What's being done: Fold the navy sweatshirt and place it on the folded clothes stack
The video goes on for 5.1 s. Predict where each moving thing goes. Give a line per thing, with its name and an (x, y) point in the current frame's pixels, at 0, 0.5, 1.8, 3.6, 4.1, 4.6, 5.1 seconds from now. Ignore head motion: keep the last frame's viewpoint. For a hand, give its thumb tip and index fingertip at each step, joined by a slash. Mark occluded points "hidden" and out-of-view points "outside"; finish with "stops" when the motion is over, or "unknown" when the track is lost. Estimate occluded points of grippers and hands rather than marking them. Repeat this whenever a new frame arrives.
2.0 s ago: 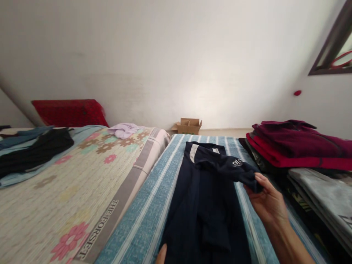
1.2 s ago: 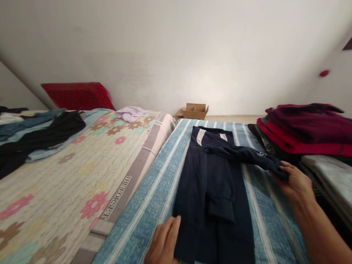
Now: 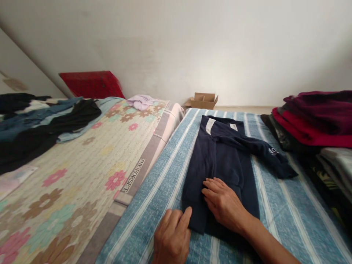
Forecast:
left hand: (183, 221)/(192, 208) (181, 224)/(191, 215) (203, 220)/(203, 204) (204, 154)/(208, 154) (209, 155)/(210, 150) (213, 159)/(211, 150) (206, 148)/(206, 143)
right hand: (208, 197)/(200, 195) (217, 199)/(202, 192) (212, 174)/(208, 173) unknown

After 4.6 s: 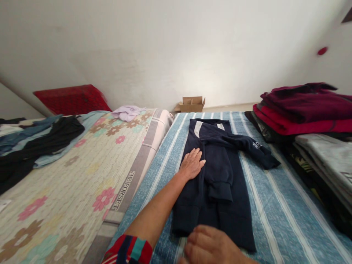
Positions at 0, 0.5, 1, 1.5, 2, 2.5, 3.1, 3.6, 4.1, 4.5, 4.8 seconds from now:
left hand: (204, 161)/(202, 153) (195, 152)/(195, 147) (206, 187)/(204, 171) (226, 193)/(223, 172) (228, 180)/(223, 175) (208, 158)/(203, 164) (242, 198)/(231, 178) (199, 199)/(196, 184) (202, 210)/(198, 189) (201, 208)/(194, 189) (198, 208)/(191, 189)

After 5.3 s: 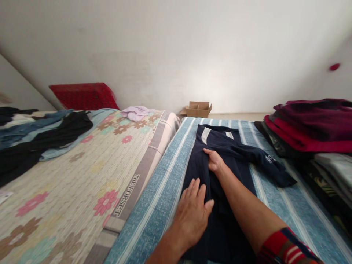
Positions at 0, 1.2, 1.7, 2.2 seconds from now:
left hand: (211, 204)/(205, 187) (209, 193)/(203, 179) (206, 159)/(206, 156) (210, 162)/(207, 156)

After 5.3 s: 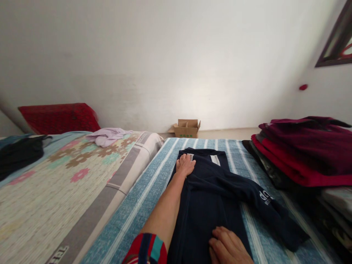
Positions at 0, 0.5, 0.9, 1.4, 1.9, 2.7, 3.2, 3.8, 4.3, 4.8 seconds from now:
navy sweatshirt: (208, 205) (207, 206) (206, 206) (206, 205) (212, 257) stops

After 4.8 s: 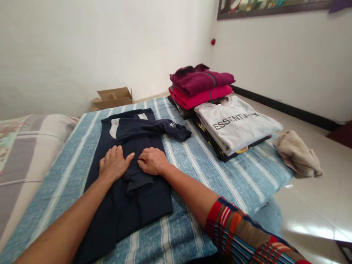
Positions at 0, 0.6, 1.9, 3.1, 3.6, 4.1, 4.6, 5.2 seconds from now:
left hand: (132, 153)/(120, 147) (132, 153)/(120, 147) (134, 159)/(120, 155) (128, 162)/(119, 157) (119, 136)/(124, 137) (134, 132)/(137, 132) (135, 131)/(138, 132) (130, 127)/(132, 129)
right hand: (138, 161)/(141, 161) (139, 161)/(141, 162) (139, 164)/(141, 168) (139, 168)/(139, 172) stops

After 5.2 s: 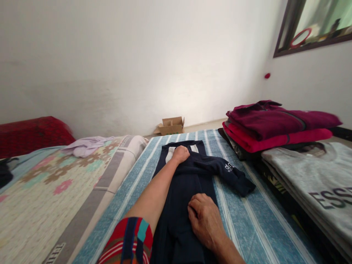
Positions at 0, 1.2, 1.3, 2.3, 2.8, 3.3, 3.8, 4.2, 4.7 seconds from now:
navy sweatshirt: (184, 197) (180, 220) (180, 220) (180, 220) (183, 227) (184, 227) stops
left hand: (186, 154)/(187, 156) (146, 172)/(150, 170) (157, 175)/(160, 174) (145, 239)/(149, 241) (147, 232)/(151, 240) (144, 231)/(148, 239) (141, 228)/(144, 234) (148, 232)/(149, 244) (142, 223)/(145, 230)

